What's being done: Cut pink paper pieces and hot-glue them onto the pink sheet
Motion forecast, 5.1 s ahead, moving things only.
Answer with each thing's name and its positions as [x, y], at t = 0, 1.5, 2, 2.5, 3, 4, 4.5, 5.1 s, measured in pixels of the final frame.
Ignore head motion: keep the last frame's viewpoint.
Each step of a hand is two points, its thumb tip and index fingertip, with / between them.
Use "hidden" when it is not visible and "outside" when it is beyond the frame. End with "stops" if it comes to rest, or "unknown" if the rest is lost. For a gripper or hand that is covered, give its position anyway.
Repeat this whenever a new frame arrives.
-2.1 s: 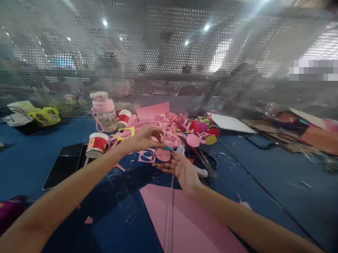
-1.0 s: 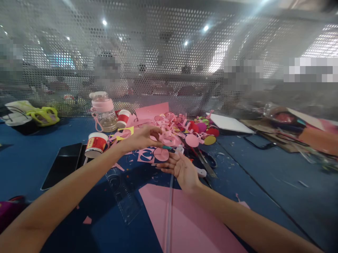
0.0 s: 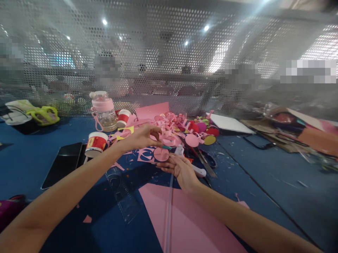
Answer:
pink paper flower with round base: [162, 148] [162, 148] [154, 127] [154, 127] [159, 143] [160, 150] [160, 144] [161, 146]
left hand: [164, 147]/[161, 139] [164, 148]/[160, 141] [158, 131]/[153, 123] [158, 131]/[153, 125] [163, 143]/[158, 137] [163, 150]/[160, 147] [163, 144]/[157, 140] [163, 145]/[159, 139]
right hand: [169, 154]/[166, 154] [173, 154]/[168, 152] [166, 157]/[166, 155] [168, 153]/[162, 164] [153, 186]/[158, 202] [154, 185]/[155, 209] stops

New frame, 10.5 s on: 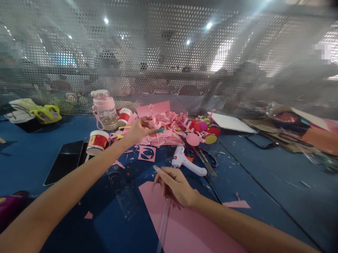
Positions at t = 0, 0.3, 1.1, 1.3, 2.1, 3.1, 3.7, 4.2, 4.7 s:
pink paper flower with round base: [155, 126] [153, 124] [157, 128] [164, 141] [159, 130] [161, 138] [159, 144] stops
left hand: [160, 131]/[154, 120] [150, 120]/[152, 119] [162, 131]/[158, 125] [169, 139]/[163, 127] [163, 134]/[158, 123] [165, 139]/[161, 126] [162, 143]/[158, 133] [163, 140]/[158, 131] [163, 144]/[160, 131]
right hand: [157, 167]/[155, 182] [165, 161]/[160, 161] [165, 160]/[160, 155] [164, 159]/[160, 156] [163, 160]/[159, 159] [165, 161]/[162, 157] [155, 175]/[155, 168] [153, 176]/[152, 169] [152, 177]/[151, 170]

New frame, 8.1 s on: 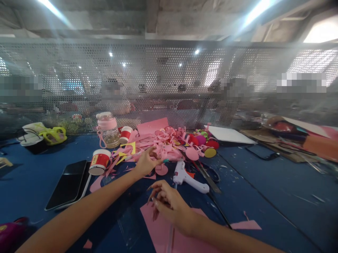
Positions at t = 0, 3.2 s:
pink paper flower with round base: [162, 162] [145, 125]
left hand: [165, 159]/[159, 149] [139, 117]/[144, 117]

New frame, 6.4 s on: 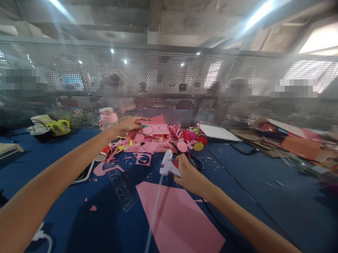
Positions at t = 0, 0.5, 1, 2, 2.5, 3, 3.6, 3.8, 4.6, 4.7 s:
white hot glue gun: [171, 166] [202, 169] stops
dark blue handled scissors: [196, 162] [196, 162] [190, 152] [179, 135] [167, 132] [161, 138] [162, 143] [161, 141] [159, 147] [163, 148]
small pink paper piece with one drawn circle: [147, 130] [147, 150] [150, 151] [153, 141] [158, 136] [156, 133] [157, 135] [153, 130] [151, 123] [151, 123]
left hand: [145, 127]/[149, 120] [146, 146]/[146, 143] [152, 146]/[153, 149] [152, 137]/[156, 137] [161, 135]/[156, 127] [156, 132]/[155, 127] [158, 135]/[154, 128] [156, 132]/[152, 123] [150, 126]/[149, 117] [149, 125]/[148, 115]
right hand: [178, 174]/[175, 165] [203, 176]/[206, 170] [179, 163]/[182, 157] [180, 141]/[180, 140] [176, 140]/[175, 137] [181, 140]/[175, 136] [175, 143]/[168, 145] [176, 144]/[166, 150] [163, 161]/[160, 156] [163, 160]/[163, 157]

